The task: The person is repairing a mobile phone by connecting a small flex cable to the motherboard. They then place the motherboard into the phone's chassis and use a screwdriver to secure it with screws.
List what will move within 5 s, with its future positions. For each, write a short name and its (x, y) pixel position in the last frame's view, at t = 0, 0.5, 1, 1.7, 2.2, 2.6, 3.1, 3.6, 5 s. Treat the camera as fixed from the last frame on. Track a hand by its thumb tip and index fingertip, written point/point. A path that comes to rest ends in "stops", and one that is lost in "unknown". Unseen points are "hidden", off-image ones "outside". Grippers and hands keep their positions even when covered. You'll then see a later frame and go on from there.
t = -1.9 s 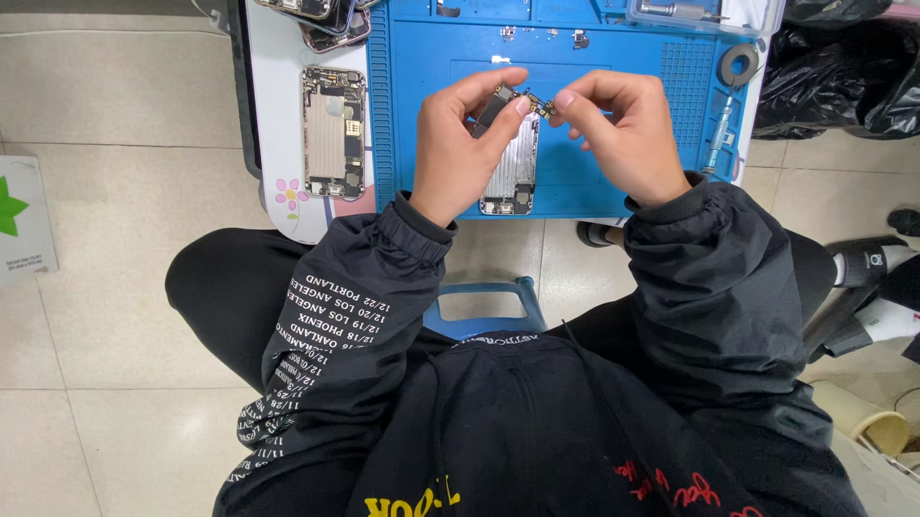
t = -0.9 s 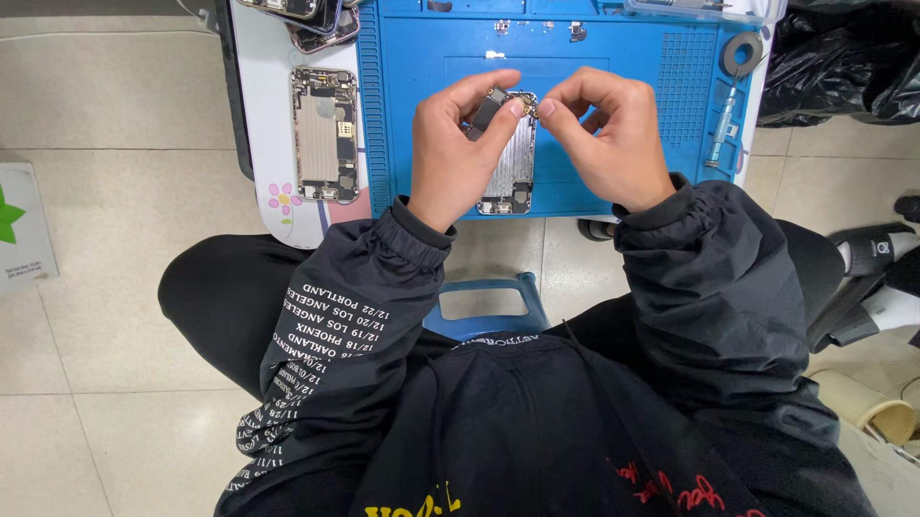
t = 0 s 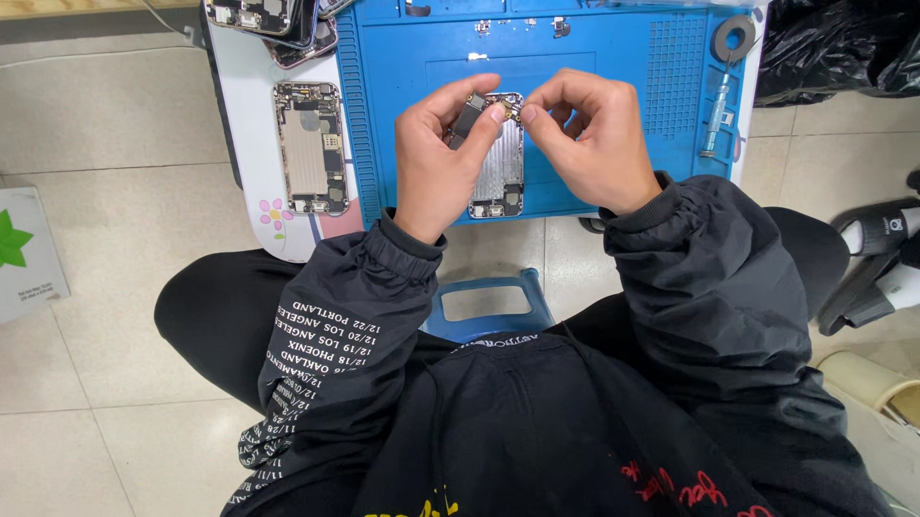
phone motherboard with small flex cable: (471, 112) (468, 112) (471, 112) (472, 116) (474, 105) (473, 110) (470, 111) (464, 117) (537, 160)
left hand: (500, 107)/(499, 81) (499, 107)/(496, 78) (499, 107)/(494, 72) (503, 104)/(512, 134) (498, 99)/(518, 79) (502, 102)/(521, 94) (499, 102)/(515, 98) (506, 105)/(508, 115) (556, 135)/(566, 128)
right hand: (524, 105)/(527, 122) (527, 104)/(528, 122) (527, 101)/(529, 120) (527, 104)/(531, 123) (542, 87)/(532, 105) (545, 86)/(531, 104) (541, 93)/(528, 102) (524, 105)/(524, 111) (577, 109)/(575, 120)

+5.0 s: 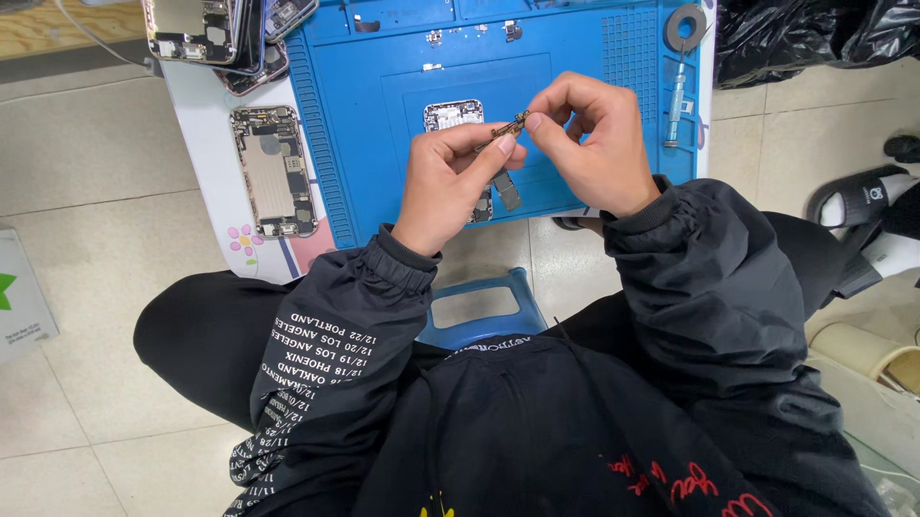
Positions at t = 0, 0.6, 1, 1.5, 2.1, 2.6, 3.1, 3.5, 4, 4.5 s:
phone motherboard with small flex cable: (496, 167) (490, 162) (492, 164) (490, 170) (482, 180) (460, 184) (461, 182) (466, 181) stops
small thin metal blade tool: hidden hidden hidden hidden hidden (505, 127) (487, 130) stops
left hand: (511, 141)/(522, 132) (497, 126)/(504, 127) (499, 123)/(506, 113) (501, 125)/(505, 122) (489, 134)/(494, 120) (467, 144)/(471, 129) stops
right hand: (530, 113)/(529, 124) outside/(707, 11) (704, 28)/(704, 35) (711, 27)/(710, 24) (654, 43)/(648, 53) (503, 135)/(510, 107) (491, 131)/(495, 128) (480, 134)/(486, 137) stops

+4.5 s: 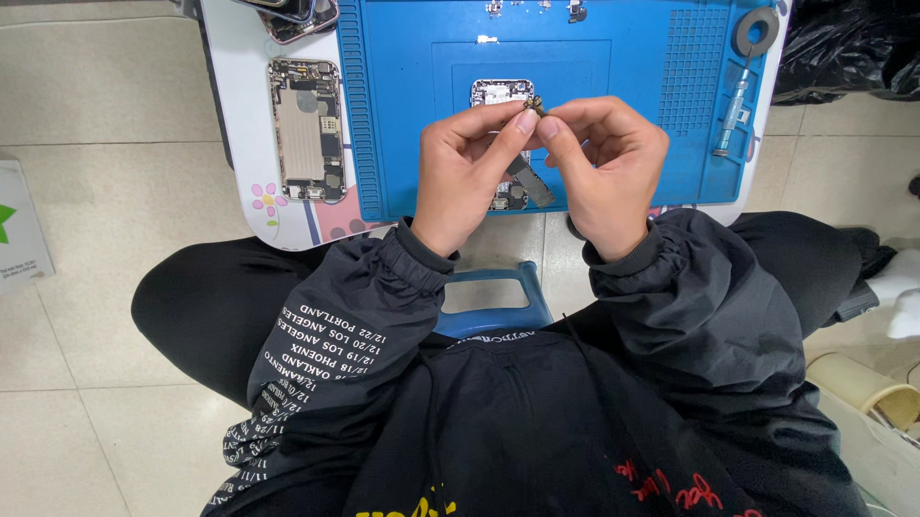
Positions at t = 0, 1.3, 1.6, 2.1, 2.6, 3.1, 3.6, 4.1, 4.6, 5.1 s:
phone motherboard with small flex cable: (520, 167) (519, 168) (520, 176) (521, 186) (521, 193) (521, 192) (519, 192) (518, 187) stops
small thin metal blade tool: (545, 115) (572, 98) (567, 90) (570, 108) (565, 114) (570, 111) (565, 116) (569, 108) (562, 113) (559, 113)
left hand: (528, 122)/(534, 110) (530, 120)/(535, 110) (539, 130)/(547, 126) (552, 146)/(556, 143) (554, 154)/(562, 151) (554, 151)/(560, 148) (550, 153)/(557, 153) (552, 145)/(552, 149) (548, 146)/(549, 149) (547, 141)/(545, 144)
right hand: (544, 117)/(549, 120) (578, 101)/(592, 80) (570, 114)/(550, 111) (562, 125)/(560, 139) (561, 130)/(563, 147) (562, 129)/(560, 140) (561, 131)/(561, 144) (569, 126)/(566, 141) (561, 128)/(561, 142) (558, 121)/(556, 136)

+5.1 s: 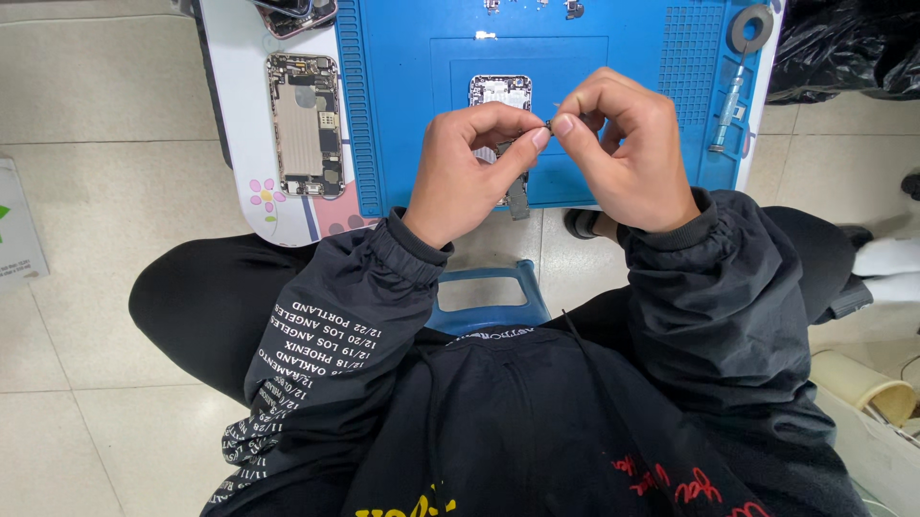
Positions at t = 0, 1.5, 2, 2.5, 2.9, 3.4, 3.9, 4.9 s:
phone motherboard with small flex cable: (513, 180) (515, 174) (516, 178) (512, 172) (512, 168) (510, 161) (501, 144) (501, 140)
left hand: (547, 134)/(545, 137) (548, 136)/(549, 126) (551, 140)/(547, 134) (552, 137)/(549, 129) (544, 129)/(543, 127) (537, 123)/(542, 126) (498, 85)/(510, 99) (500, 91)/(506, 90)
right hand: (558, 114)/(556, 130) (568, 108)/(564, 125) (573, 110)/(564, 130) (568, 114)/(560, 127) (557, 118)/(557, 134) (550, 130)/(549, 135) (520, 154)/(531, 162) (530, 147)/(536, 154)

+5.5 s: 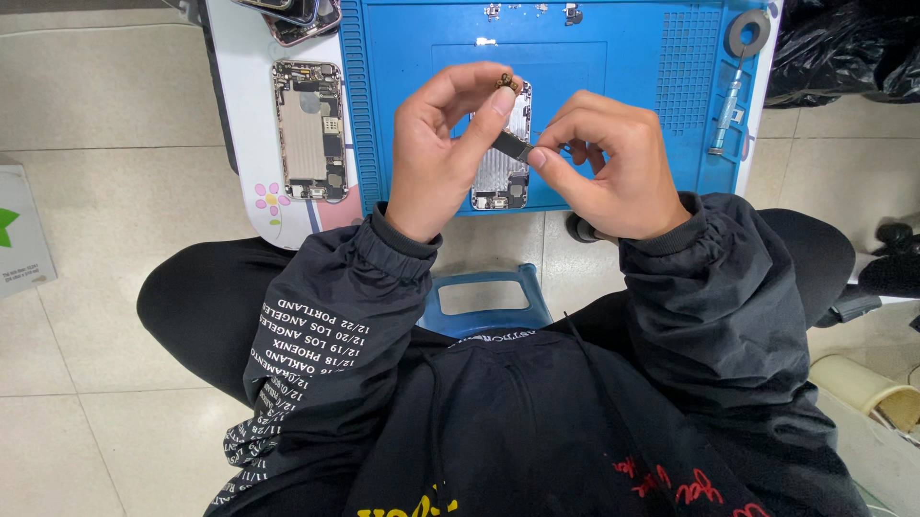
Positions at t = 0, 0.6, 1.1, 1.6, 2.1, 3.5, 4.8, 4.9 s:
phone motherboard with small flex cable: (506, 142) (514, 123) (517, 126) (519, 127) (541, 140) (541, 150) (521, 159) (519, 160)
small thin metal blade tool: hidden (548, 124) (550, 124) hidden hidden (607, 108) hidden hidden
left hand: (508, 97)/(510, 79) (521, 107)/(516, 80) (519, 110)/(512, 85) (525, 95)/(529, 90) (552, 120)/(560, 115) (572, 134)/(584, 138) (550, 128)/(557, 120) (547, 127)/(554, 119)
right hand: (530, 149)/(539, 159) (547, 132)/(546, 148) (547, 130)/(545, 146) (551, 135)/(548, 151) (583, 103)/(580, 113) (592, 127)/(597, 138) (579, 102)/(570, 122) (588, 101)/(572, 124)

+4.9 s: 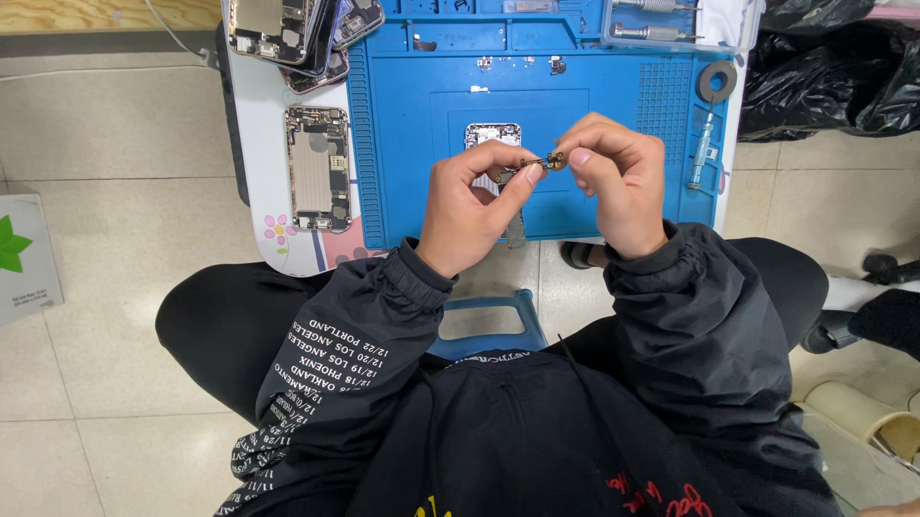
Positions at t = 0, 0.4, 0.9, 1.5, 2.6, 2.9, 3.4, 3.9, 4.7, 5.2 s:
left hand: (533, 168)/(540, 161) (535, 172)/(541, 164) (532, 162)/(539, 151) (512, 151)/(511, 140) (520, 160)/(528, 140) (520, 159)/(527, 141) (518, 158)/(525, 139) (515, 155)/(522, 135) (529, 166)/(539, 151) (530, 169)/(540, 156)
right hand: (569, 146)/(557, 165) (556, 149)/(554, 164) (562, 137)/(546, 151) (537, 152)/(546, 140) (538, 155)/(559, 145) (537, 156)/(559, 146) (535, 157)/(556, 151) (567, 137)/(573, 134) (548, 146)/(550, 154) (546, 149)/(551, 162)

